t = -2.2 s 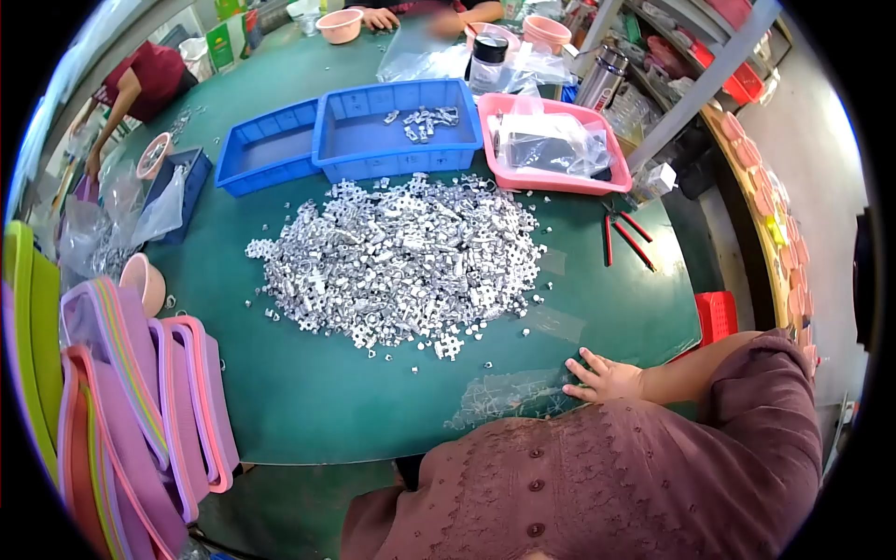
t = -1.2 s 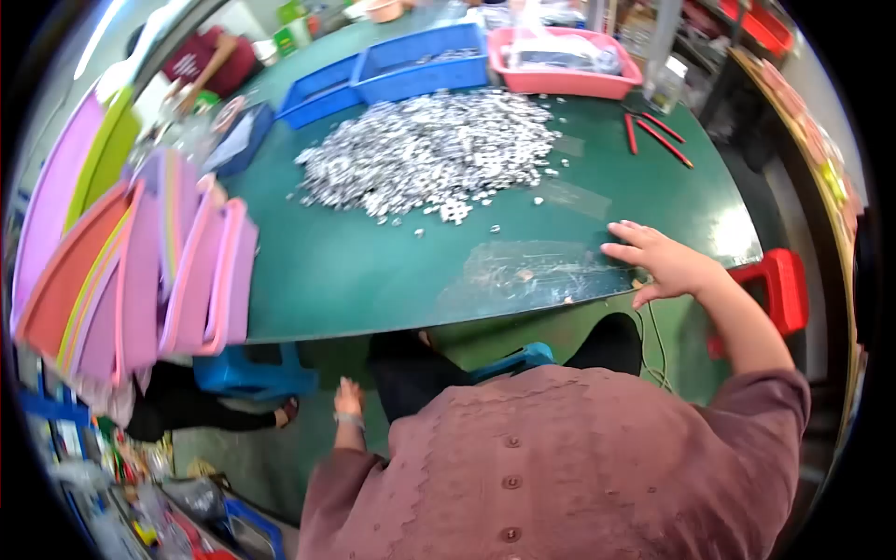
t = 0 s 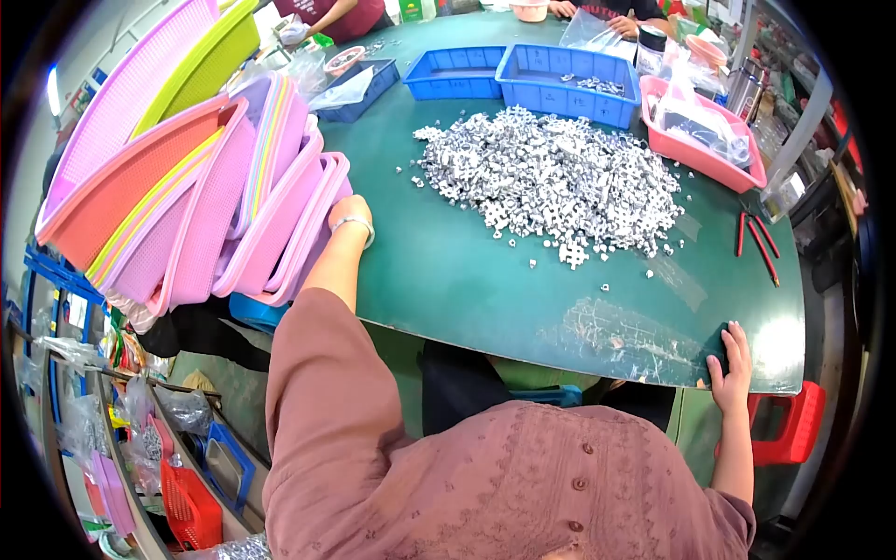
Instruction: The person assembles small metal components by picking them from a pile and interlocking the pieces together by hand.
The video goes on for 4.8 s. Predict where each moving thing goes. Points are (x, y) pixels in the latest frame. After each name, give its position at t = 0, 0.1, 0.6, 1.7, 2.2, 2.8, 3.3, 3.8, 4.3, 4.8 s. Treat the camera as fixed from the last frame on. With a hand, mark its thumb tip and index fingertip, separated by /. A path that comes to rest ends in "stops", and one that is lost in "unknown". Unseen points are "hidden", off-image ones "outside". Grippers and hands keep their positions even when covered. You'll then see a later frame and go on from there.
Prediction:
silver lattice metal part with tube end: hidden hidden hidden hidden hidden hidden hidden (661, 297) (606, 305) (617, 309)
left hand: (356, 209)/(356, 210) (356, 207)/(357, 208) (377, 184)/(380, 181) (440, 126)/(434, 128) (502, 196)/(491, 176) (545, 242)/(544, 221) (596, 207)/(590, 202) (650, 306)/(647, 295) (595, 316)/(595, 304) (611, 325)/(615, 311)
right hand: (716, 358)/(727, 332) (716, 358)/(727, 331) (719, 356)/(726, 329) (717, 356)/(727, 330) (678, 273)/(685, 240) (643, 275)/(638, 258) (674, 298)/(672, 279) (690, 316)/(681, 290) (627, 308)/(617, 292) (632, 304)/(620, 292)

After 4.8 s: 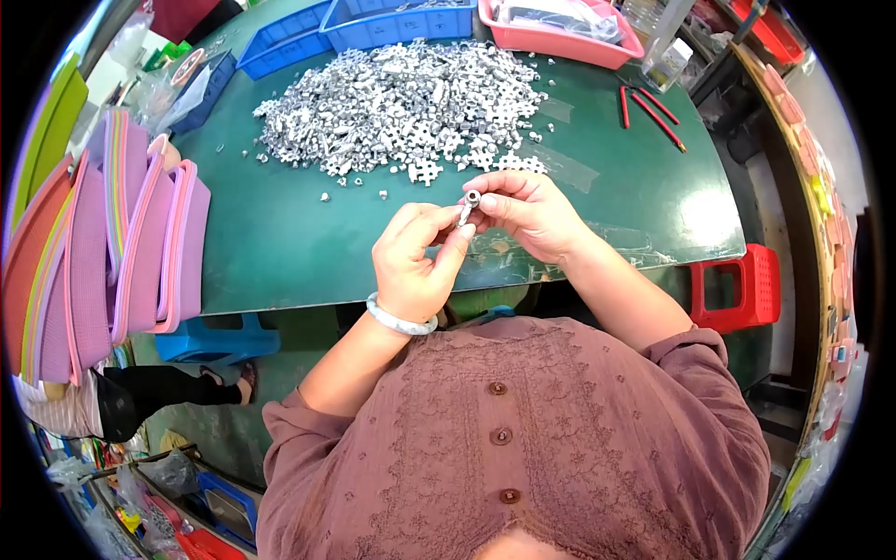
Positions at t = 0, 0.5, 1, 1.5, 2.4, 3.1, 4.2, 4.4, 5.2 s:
left hand: (464, 228)/(462, 211) (481, 234)/(478, 200) (467, 231)/(474, 200) (466, 233)/(475, 205) (460, 232)/(456, 200) (448, 217)/(466, 216) (453, 224)/(468, 216) (455, 226)/(470, 216) (456, 227)/(475, 219)
right hand: (485, 198)/(468, 190) (502, 192)/(487, 187) (499, 193)/(481, 181) (498, 195)/(476, 173) (493, 194)/(484, 194) (495, 206)/(482, 198) (505, 213)/(490, 199) stops

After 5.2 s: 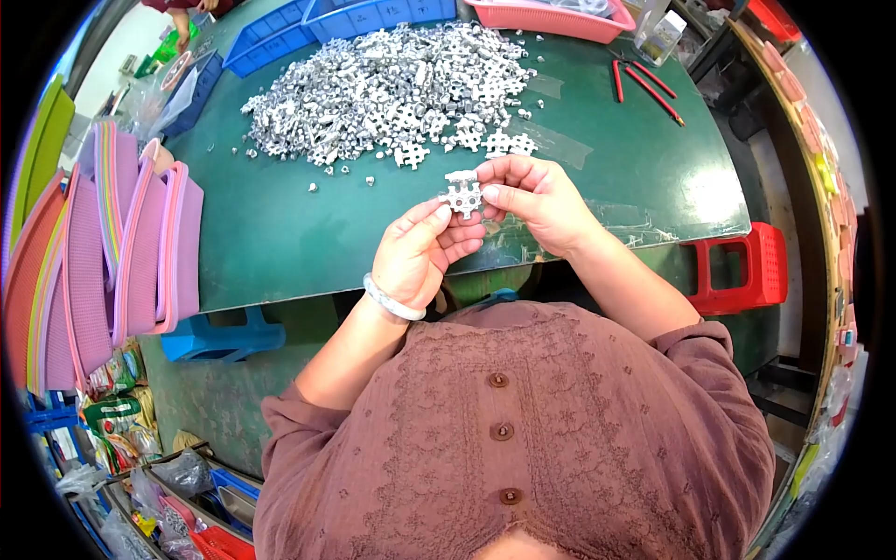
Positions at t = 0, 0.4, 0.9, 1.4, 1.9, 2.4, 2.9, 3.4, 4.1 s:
silver lattice metal part with tube end: (462, 193) (469, 197) (471, 204) (471, 206) (448, 205) (442, 209) (437, 194) (443, 194) (453, 225)
silver lattice metal part with tube end: (497, 143) (497, 143) (497, 143) (497, 143) (500, 144) (488, 155) (486, 170) (483, 177) (480, 182)
left hand: (440, 208)/(460, 199) (446, 202)/(457, 187) (445, 195)/(461, 207) (445, 201)/(452, 209) (428, 196)/(448, 188) (437, 192)/(444, 185) (469, 193)/(461, 157) (465, 187)/(464, 180) (461, 197)/(462, 190)
right hand: (488, 190)/(477, 178) (489, 187)/(479, 183) (487, 197)/(482, 198) (495, 191)/(489, 197) (510, 161)/(516, 135) (497, 174)/(489, 142) (512, 175)/(484, 170) (511, 171)/(491, 191) (509, 174)/(484, 177)

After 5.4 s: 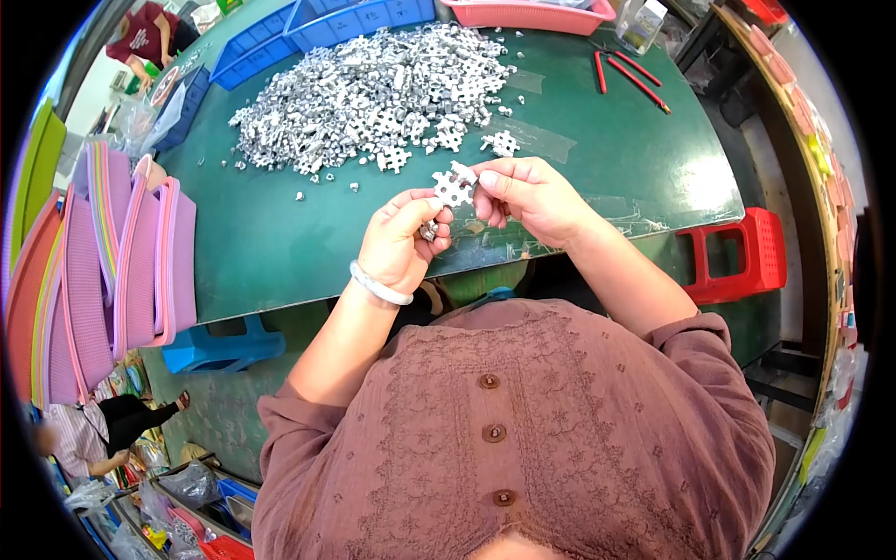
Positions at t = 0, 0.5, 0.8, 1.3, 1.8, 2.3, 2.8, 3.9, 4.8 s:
silver lattice metal part with tube end: (427, 230) (432, 230) (429, 229) (414, 212) (417, 210) (435, 213) (431, 227) hidden (425, 200)
silver lattice metal part with tube end: (454, 185) (457, 185) (460, 185) (463, 198) (464, 196) (456, 204) (439, 227) hidden hidden
silver lattice metal part with tube end: (500, 143) (500, 143) (500, 143) (500, 143) (500, 143) (500, 143) (502, 142) (484, 173) (481, 173)
left hand: (432, 201)/(437, 195) (436, 202)/(438, 195) (428, 201)/(437, 194) (440, 209)/(435, 189) (435, 204)/(438, 185) (418, 187)/(447, 183) (420, 193)/(437, 203) (440, 152)/(442, 146) (464, 184)/(460, 183)
right hand: (484, 173)/(465, 182) (487, 170)/(470, 184) (486, 174)/(468, 182) (485, 189)/(462, 175) (487, 187)/(467, 172) (479, 198)/(461, 182) (511, 155)/(507, 131) (491, 161)/(475, 162) (499, 172)/(477, 158)

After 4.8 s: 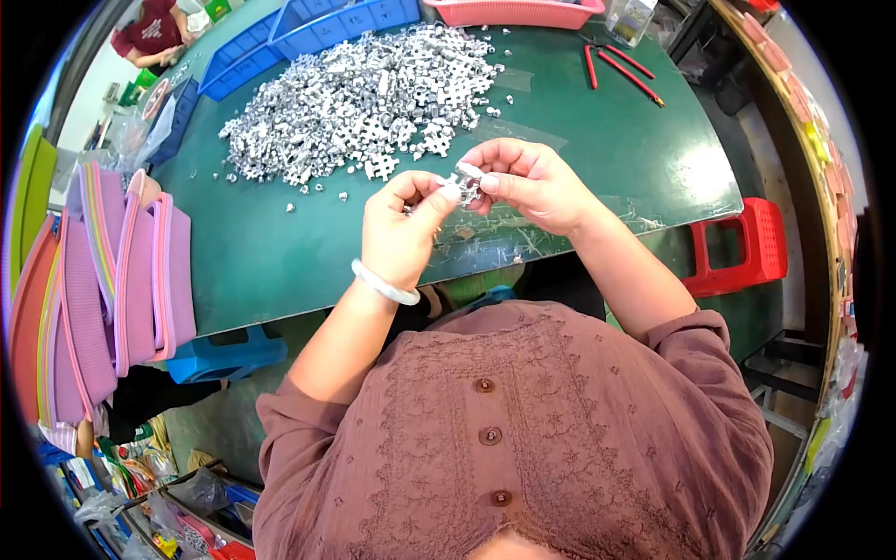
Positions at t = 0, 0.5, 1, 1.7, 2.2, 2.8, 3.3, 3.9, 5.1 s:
silver lattice metal part with tube end: (410, 211) (428, 253) (439, 265) (437, 266) (428, 250) (433, 257) (432, 256) (428, 253) (440, 269)
silver lattice metal part with tube end: hidden (434, 238) (446, 250) (445, 250) (447, 218) (441, 207) (447, 198) (438, 200) (460, 224)
silver lattice metal part with tube end: (463, 183) (455, 192) (462, 204) (459, 215) (477, 185) (493, 187) (492, 215) (491, 217) (507, 212)
left hand: (449, 193)/(445, 192) (441, 193)/(447, 194) (448, 206)/(468, 221) (448, 203)/(471, 216) (420, 200)/(457, 195) (441, 217)/(436, 173) (431, 234)/(441, 177) (415, 193)/(439, 189) (435, 201)/(464, 216)
right hand: (484, 180)/(461, 165) (486, 190)/(460, 166) (478, 191)/(464, 179) (481, 207)/(470, 196) (495, 179)/(490, 169) (503, 173)/(484, 165) (475, 222)/(470, 200) (482, 207)/(470, 195) (523, 205)/(514, 183)

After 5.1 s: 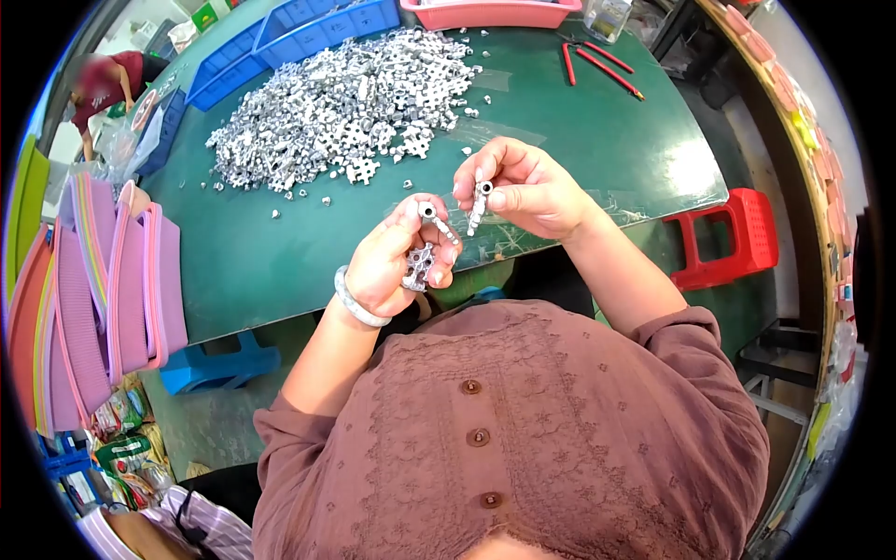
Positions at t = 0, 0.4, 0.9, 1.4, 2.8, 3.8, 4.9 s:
silver lattice metal part with tube end: (419, 266) (420, 267) (412, 273) (370, 308) (355, 317) (345, 294) (342, 288)
silver lattice metal part with tube end: (437, 221) (439, 221) (416, 224) (370, 268) (343, 281) (336, 263) (333, 259)
silver lattice metal part with tube end: (479, 206) (480, 200) (419, 216) (369, 261) (343, 276) (336, 259) (334, 255)
small silver metal nut: hidden hidden hidden hidden hidden (476, 96) (470, 74)
left hand: (411, 199)/(440, 213) (410, 195)/(444, 215) (393, 215)/(433, 220) (351, 261)/(379, 263) (331, 275)/(350, 261) (325, 257)/(340, 244) (321, 256)/(341, 244)
right hand: (496, 199)/(487, 178) (494, 188)/(484, 171) (427, 203)/(406, 173) (369, 248)/(345, 226) (503, 143)/(497, 129) (485, 93)/(479, 90) (487, 69)/(462, 66)

